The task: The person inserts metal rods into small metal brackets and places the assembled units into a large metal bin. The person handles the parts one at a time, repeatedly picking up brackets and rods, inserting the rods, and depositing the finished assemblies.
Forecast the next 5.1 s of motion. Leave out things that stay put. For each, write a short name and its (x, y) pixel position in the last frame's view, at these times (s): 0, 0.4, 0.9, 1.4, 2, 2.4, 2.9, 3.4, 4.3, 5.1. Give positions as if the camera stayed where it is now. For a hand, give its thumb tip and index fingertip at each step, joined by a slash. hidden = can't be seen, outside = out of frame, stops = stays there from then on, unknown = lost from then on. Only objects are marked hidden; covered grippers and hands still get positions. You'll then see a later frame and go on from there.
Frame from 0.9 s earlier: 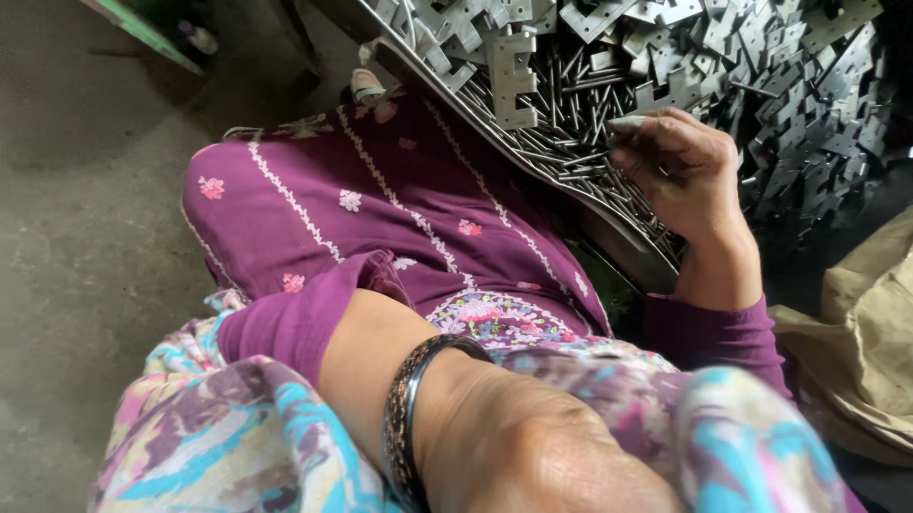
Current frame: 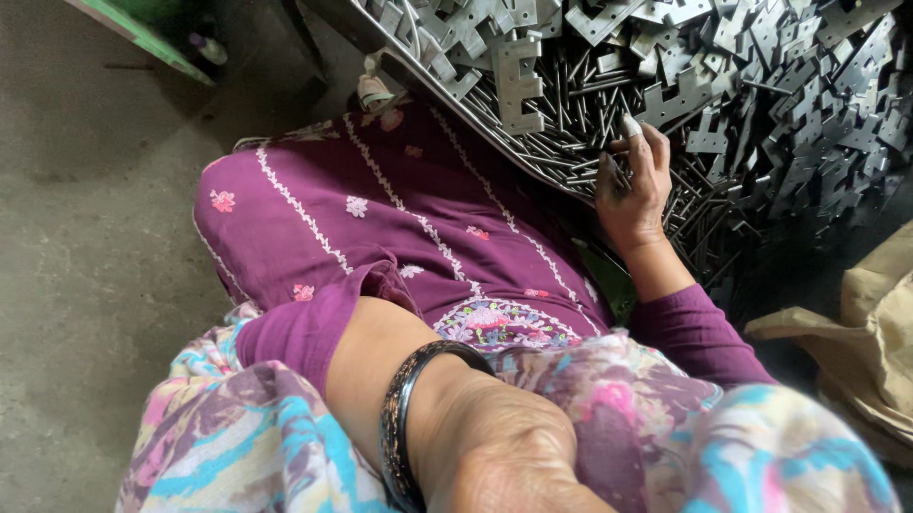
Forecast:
notched metal hinge bracket: (515, 84) (515, 84) (515, 84) (515, 84) (515, 84) (515, 84) hidden hidden (552, 117) (564, 100)
notched metal hinge bracket: (706, 137) (706, 137) (706, 137) (706, 137) (706, 137) (706, 137) (736, 137) (769, 137) (694, 188) (670, 83)
left hand: outside/(577, 486) outside/(578, 482) (566, 511)/(572, 471) (561, 487)/(563, 446) (441, 190)/(414, 191) (469, 85)/(452, 69) (514, 107)/(511, 97) (524, 127)/(519, 109) (573, 108)/(580, 87) (587, 98)/(596, 72)
right hand: (609, 155)/(628, 116) (609, 154)/(628, 114) (609, 152)/(630, 111) (609, 150)/(627, 108) (642, 169)/(668, 134) (707, 169)/(727, 135) (703, 143)/(706, 115) (742, 163)/(761, 142) (683, 213)/(686, 187) (630, 123)/(659, 75)

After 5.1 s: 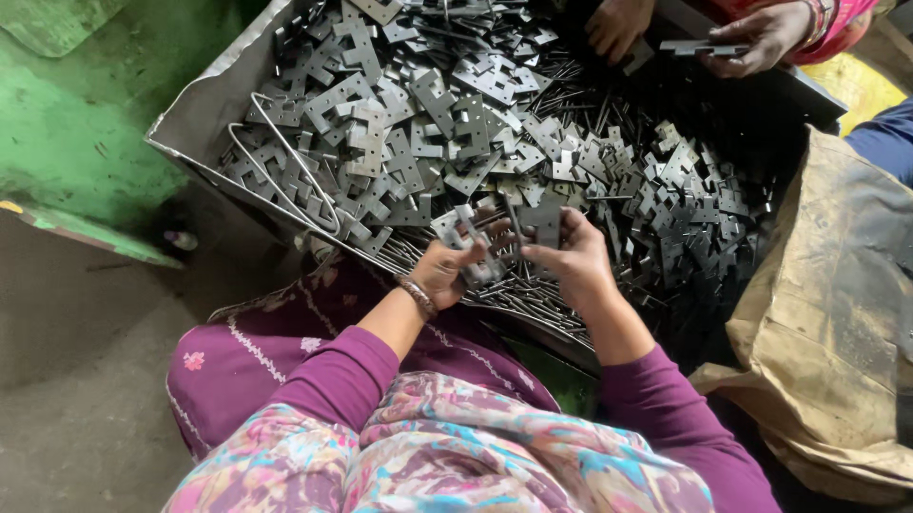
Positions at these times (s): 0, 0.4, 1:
notched metal hinge bracket: (468, 244) (451, 254) (479, 273)
notched metal hinge bracket: (538, 225) (622, 249) (532, 261)
left hand: (483, 242)/(490, 217) (444, 264)/(471, 214) (495, 291)/(498, 236)
right hand: (524, 252)/(537, 212) (612, 274)/(630, 233) (526, 281)/(539, 247)

